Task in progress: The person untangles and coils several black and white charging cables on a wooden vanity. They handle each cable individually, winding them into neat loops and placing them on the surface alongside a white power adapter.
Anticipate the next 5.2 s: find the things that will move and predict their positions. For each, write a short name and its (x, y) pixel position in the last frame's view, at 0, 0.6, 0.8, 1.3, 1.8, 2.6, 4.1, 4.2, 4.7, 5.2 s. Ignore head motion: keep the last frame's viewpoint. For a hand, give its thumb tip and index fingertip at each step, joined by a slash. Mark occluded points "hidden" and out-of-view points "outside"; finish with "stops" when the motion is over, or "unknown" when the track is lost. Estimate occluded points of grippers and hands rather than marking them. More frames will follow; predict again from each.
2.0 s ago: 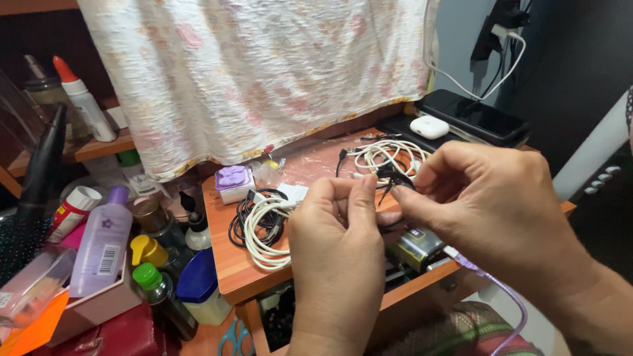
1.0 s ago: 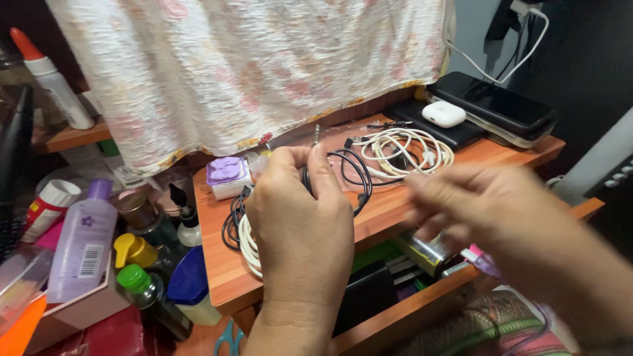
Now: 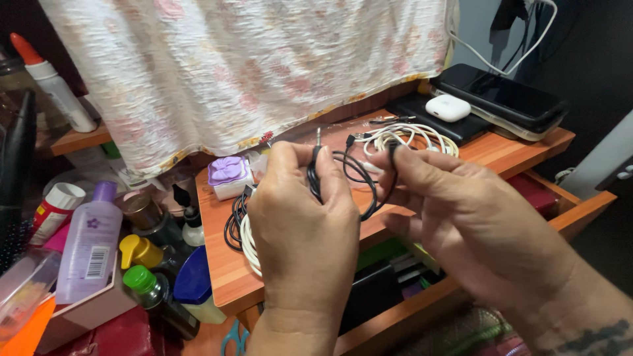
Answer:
black audio cable: (351, 181) (385, 176) (330, 184) (237, 193) (251, 190) (274, 187) stops
short black USB cable: (349, 158) (349, 158) (349, 158) (349, 158) (349, 158) (389, 75) (397, 199) (415, 219) (422, 150) (394, 167)
left hand: (330, 147)/(324, 160) (380, 159)/(372, 167) (318, 139)/(316, 154) (264, 174)/(238, 168) (300, 190)/(266, 159) (363, 72)/(383, 94) (317, 121)/(317, 102) (369, 138)/(356, 103) (381, 128)/(406, 156) (351, 138)/(371, 158)
right hand: (415, 158)/(381, 166) (395, 170)/(408, 146) (388, 150)/(376, 142) (289, 179)/(287, 174) (366, 180)/(369, 167) (405, 143)/(402, 144) (456, 300)/(454, 295) (467, 324)/(460, 317) (423, 91)/(430, 105) (402, 167)/(402, 178)

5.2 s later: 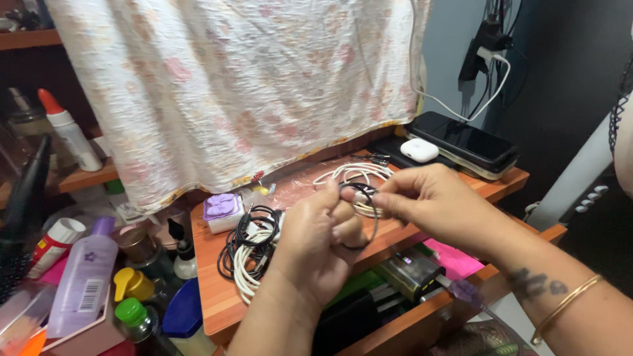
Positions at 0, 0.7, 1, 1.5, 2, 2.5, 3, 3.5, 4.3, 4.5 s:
short black USB cable: (366, 203) (385, 211) (382, 218) (373, 207) (380, 223) (357, 209) (377, 194) (377, 222) (372, 205) (361, 201)
left hand: (332, 177)/(349, 194) (353, 195)/(369, 215) (353, 190)/(385, 211) (346, 187)/(354, 207) (352, 196)/(356, 220) (316, 190)/(337, 215) (350, 197)/(369, 206) (346, 195)/(360, 223) (339, 185)/(362, 204) (332, 181)/(350, 206)
right hand: (378, 202)/(379, 211) (384, 181)/(384, 197) (388, 180)/(385, 200) (393, 192)/(380, 194) (398, 189)/(391, 196) (370, 248)/(358, 238) (399, 176)/(388, 191) (389, 210)/(385, 203) (392, 189)/(376, 181) (376, 211)/(356, 199)

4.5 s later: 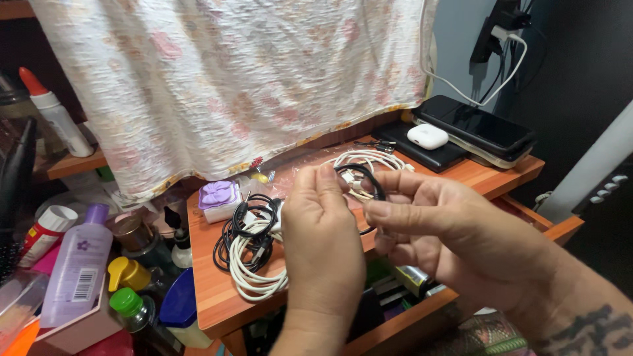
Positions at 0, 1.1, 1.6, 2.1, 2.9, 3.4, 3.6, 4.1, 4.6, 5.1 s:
short black USB cable: (362, 190) (374, 192) (339, 212) (268, 212) (259, 218) (254, 222) stops
white USB cable: (364, 158) (364, 158) (364, 158) (370, 139) (376, 121) (379, 154) (380, 153) (366, 164) (451, 241) (583, 301)
left hand: (331, 168)/(350, 196) (344, 177)/(366, 186) (313, 186)/(335, 192) (220, 194)/(201, 168) (294, 209)/(275, 178) (334, 146)/(363, 140) (332, 152)/(362, 144) (320, 163)/(352, 153) (431, 249)/(467, 245) (433, 221)/(430, 223)
right hand: (379, 201)/(357, 188) (411, 173)/(393, 185) (347, 229)/(348, 200) (268, 196)/(268, 193) (406, 112)/(403, 120) (467, 178)/(459, 166) (470, 192)/(459, 177) (467, 194)/(460, 180) (484, 152)/(428, 193) (587, 217)/(606, 239)

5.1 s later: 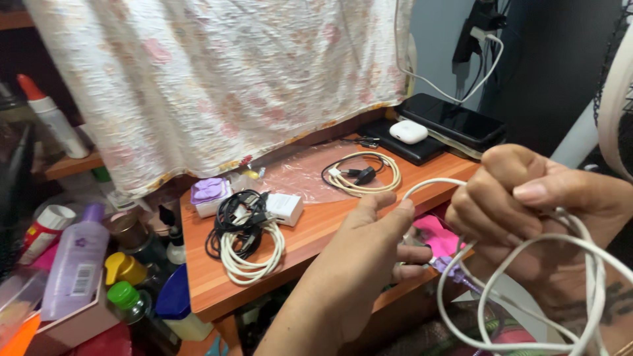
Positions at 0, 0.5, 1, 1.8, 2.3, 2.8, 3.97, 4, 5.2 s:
white USB cable: (529, 262) (414, 243) (403, 274) (402, 289) (391, 284) (448, 311) (411, 326) (411, 325) (407, 336)
left hand: (410, 206)/(410, 209) (368, 182)/(381, 159) (402, 160)/(409, 199) (387, 176)/(386, 230) (362, 176)/(369, 227) (347, 192)/(376, 208) (336, 199)/(350, 184) (334, 198)/(348, 183) (363, 191)/(382, 193)
right hand: (530, 190)/(549, 210) (408, 203)/(404, 185) (414, 188)/(397, 236) (410, 211)/(390, 241) (391, 204)/(376, 235) (420, 188)/(452, 199) (408, 232)/(396, 247) (407, 235)/(396, 248) (395, 210)/(396, 242)

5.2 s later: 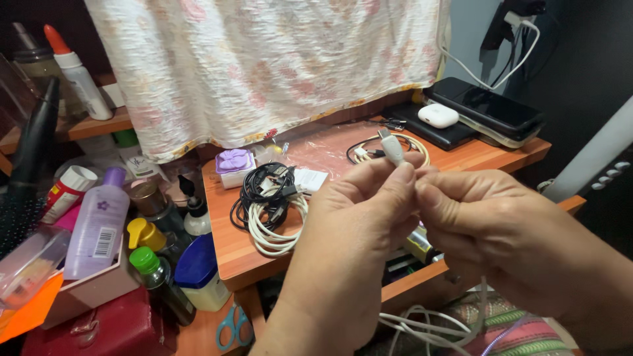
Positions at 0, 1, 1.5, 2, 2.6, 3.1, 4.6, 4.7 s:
white USB cable: (445, 316) (507, 108) (530, 146) (525, 146) (502, 157) (455, 182) (312, 89) (388, 109)
left hand: (411, 162)/(430, 167) (132, 35)/(150, 40) (459, 107)/(471, 125) (475, 109)/(502, 138) (421, 103)/(448, 126) (379, 162)/(397, 176) (140, 8)/(179, 44) (236, 14)/(276, 54)
right hand: (433, 189)/(432, 222) (550, 105)/(529, 129) (557, 58)/(556, 45) (565, 68)/(542, 49) (566, 82)/(476, 100) (468, 172)/(463, 191) (528, 236)/(546, 234) (532, 213)/(549, 206)

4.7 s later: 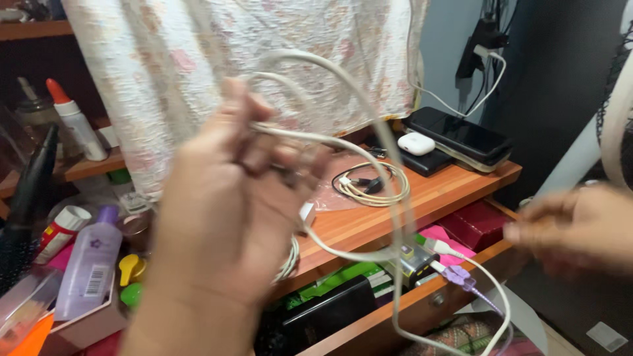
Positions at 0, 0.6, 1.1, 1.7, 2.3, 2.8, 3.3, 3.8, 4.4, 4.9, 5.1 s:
white USB cable: (356, 153) (423, 220) (472, 215) (456, 190) (471, 191) (483, 162) (416, 207) (428, 178) (493, 262) (461, 236) (456, 211)
left hand: (225, 84)/(258, 114) (391, 164)/(393, 189) (419, 182)/(415, 197) (418, 170)/(428, 187) (420, 176)/(426, 196) (383, 189)/(376, 228) (327, 180)/(336, 209) (383, 202)/(396, 240) (431, 276)/(423, 287) (431, 242)/(419, 253) (424, 282)/(431, 278)
right hand: (518, 234)/(536, 227) (419, 175)/(404, 180) (490, 138)/(444, 199) (451, 154)/(441, 172) (473, 164)/(461, 186) (480, 131)/(463, 151) (504, 204)/(499, 214) (485, 153)/(470, 181) (503, 231)/(494, 249) (484, 232)/(460, 231) (524, 190)/(490, 187)

